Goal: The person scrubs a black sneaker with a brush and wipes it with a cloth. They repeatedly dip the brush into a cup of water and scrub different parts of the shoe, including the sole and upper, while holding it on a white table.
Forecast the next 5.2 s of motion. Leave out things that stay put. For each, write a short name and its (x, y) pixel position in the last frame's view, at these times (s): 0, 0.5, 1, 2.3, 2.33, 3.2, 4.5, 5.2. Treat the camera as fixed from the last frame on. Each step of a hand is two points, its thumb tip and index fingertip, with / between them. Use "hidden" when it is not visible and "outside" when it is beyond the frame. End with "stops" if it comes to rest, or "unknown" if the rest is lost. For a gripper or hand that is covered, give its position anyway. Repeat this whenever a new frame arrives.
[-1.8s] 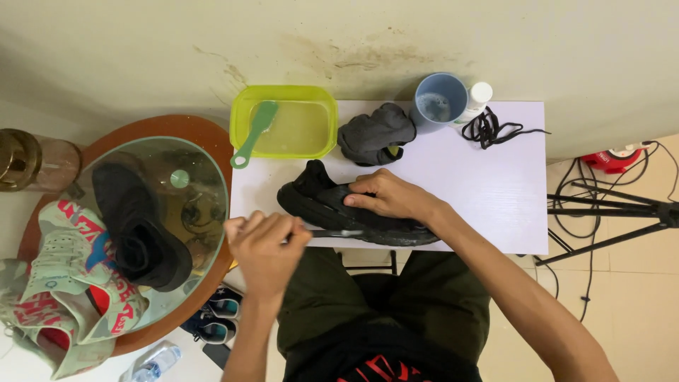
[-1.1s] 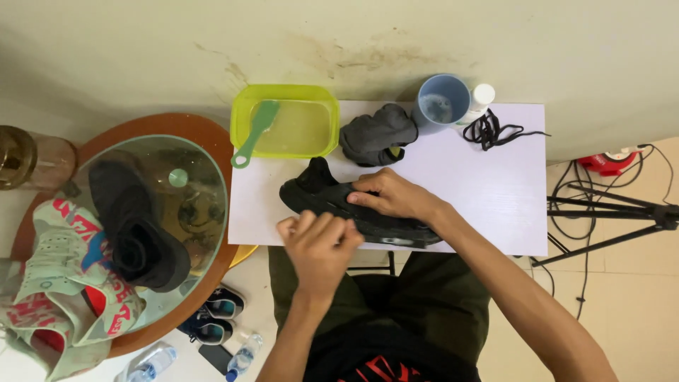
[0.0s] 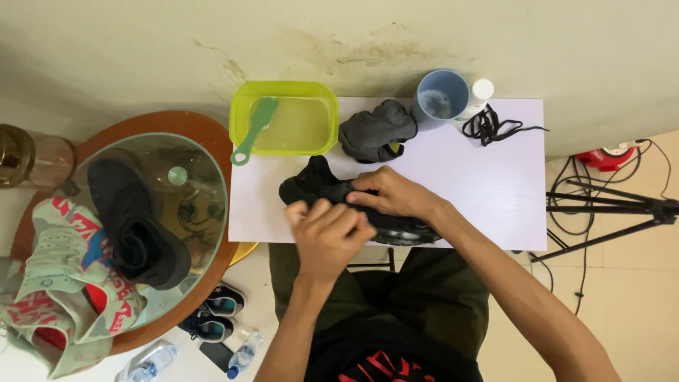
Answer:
slim black scrubbing brush: (377, 232) (384, 231) (324, 213) (307, 229) (297, 228) (316, 230) (344, 228) (350, 226)
left hand: (359, 213)/(346, 233) (367, 208)/(355, 224) (309, 195)/(295, 218) (290, 215)/(283, 227) (287, 216)/(281, 228) (301, 210)/(287, 234) (330, 207)/(312, 228) (333, 211)/(315, 231)
right hand: (350, 199)/(367, 196) (349, 200)/(364, 196) (378, 196)/(364, 171) (397, 254)/(409, 238) (397, 254)/(406, 235) (402, 254)/(396, 226) (397, 256)/(389, 231) (403, 249)/(393, 228)

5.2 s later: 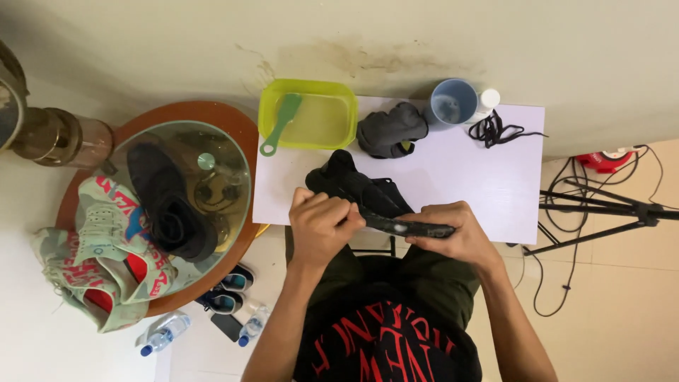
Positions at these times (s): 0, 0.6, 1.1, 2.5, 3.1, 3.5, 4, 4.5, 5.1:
slim black scrubbing brush: (366, 221) (362, 219) (351, 224) (354, 211) (317, 205) (333, 205) (330, 206) (329, 210) (332, 215)
left hand: (351, 207)/(336, 224) (351, 202)/(332, 223) (342, 207)/(328, 223) (349, 195)/(336, 209) (314, 189)/(306, 208) (326, 190)/(317, 208) (324, 190)/(315, 204) (322, 195)/(316, 206) (325, 196)/(314, 214)

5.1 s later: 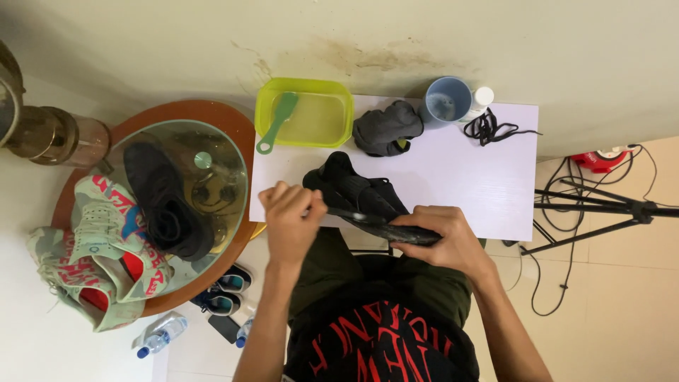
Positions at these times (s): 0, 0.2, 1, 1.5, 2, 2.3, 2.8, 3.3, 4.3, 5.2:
slim black scrubbing brush: (328, 210) (378, 224) (337, 218) (339, 222) (348, 219) (338, 216) (328, 217) (327, 213) (350, 221) (338, 218)
left hand: (321, 191)/(309, 209) (371, 200)/(356, 217) (332, 199)/(320, 219) (332, 203)/(319, 222) (338, 201)/(325, 221) (332, 198)/(318, 219) (320, 200)/(311, 217) (320, 198)/(313, 214) (344, 207)/(337, 215) (329, 203)/(317, 222)

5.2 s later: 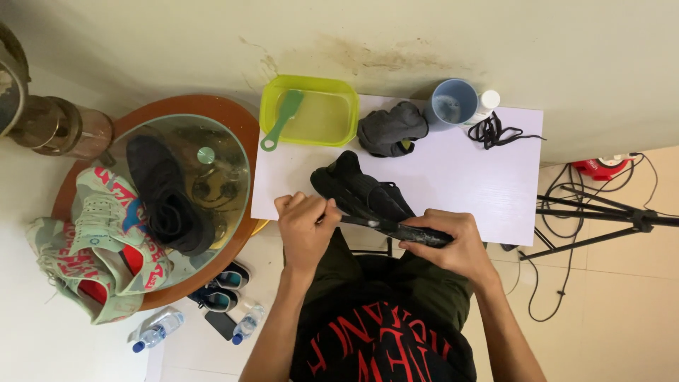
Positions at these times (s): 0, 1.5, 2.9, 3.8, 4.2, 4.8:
slim black scrubbing brush: (342, 218) (332, 220) (337, 204) (341, 206) (344, 191) (344, 189)
left hand: (333, 202)/(321, 221) (322, 200)/(313, 221) (329, 184)/(315, 214) (330, 187)/(315, 214) (334, 176)/(321, 205) (333, 174)/(322, 202)
right hand: (405, 244)/(405, 226) (403, 248)/(394, 216) (418, 235)/(410, 194) (414, 235)/(407, 210) (415, 225)/(415, 190) (423, 221)/(418, 196)

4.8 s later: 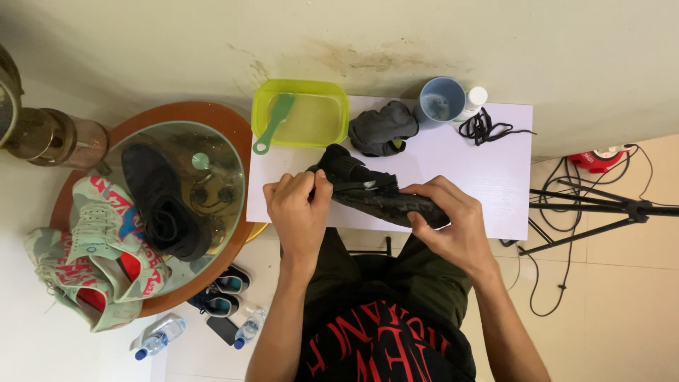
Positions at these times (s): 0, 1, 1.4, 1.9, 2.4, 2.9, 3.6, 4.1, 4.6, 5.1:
black sneaker: (375, 194) (364, 202) (364, 203) (364, 204) (366, 200) (366, 200) (364, 203) (364, 203) (365, 204) (378, 203)
slim black scrubbing brush: (334, 187) (331, 215) (319, 218) (321, 223) (325, 220) (332, 220) (315, 221) (324, 222) (348, 223) (386, 124)
left hand: (324, 173)/(314, 200) (320, 191)/(301, 218) (306, 197)/(295, 219) (307, 200)/(293, 228) (312, 196)/(296, 226) (321, 198)/(300, 227) (300, 200)/(288, 231) (312, 199)/(296, 230) (337, 198)/(317, 227) (371, 124)/(364, 117)
right hand: (414, 216)/(408, 191) (396, 239)/(385, 214) (394, 243)/(384, 219) (393, 245)/(379, 219) (404, 237)/(392, 215) (403, 236)/(391, 215) (399, 243)/(387, 219) (401, 241)/(387, 218) (402, 245)/(390, 221) (425, 235)/(417, 216)

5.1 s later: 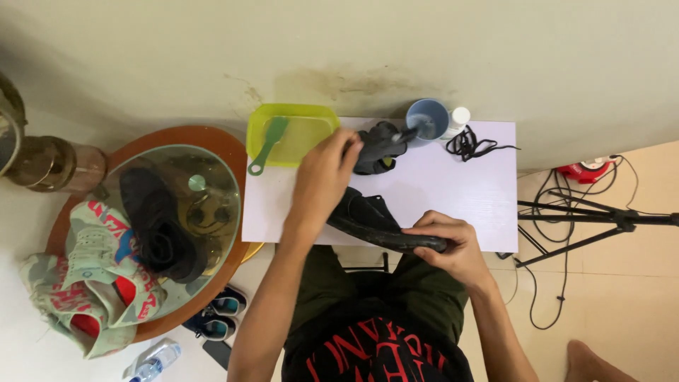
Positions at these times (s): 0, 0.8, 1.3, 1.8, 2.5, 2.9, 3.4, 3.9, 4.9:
black sneaker: (369, 221) (375, 216) (369, 216) (367, 216) (367, 214) (356, 213) stops
slim black scrubbing brush: (373, 145) (424, 113) (401, 113) (399, 117) (372, 191) (332, 229) (337, 230) (366, 232) (337, 237)
left hand: (359, 146)/(352, 139) (403, 117)/(408, 116) (395, 105)/(390, 107) (383, 117)/(385, 115) (354, 195)/(356, 187) (320, 234)/(318, 220) (323, 236)/(320, 223) (361, 239)/(356, 226) (327, 240)/(326, 227)
right hand: (416, 251)/(407, 232) (414, 251)/(406, 230) (412, 250)/(403, 228) (410, 250)/(401, 229) (398, 244)/(391, 220) (388, 247)/(382, 228) (391, 247)/(384, 227) (387, 251)/(377, 229) (398, 255)/(388, 234)

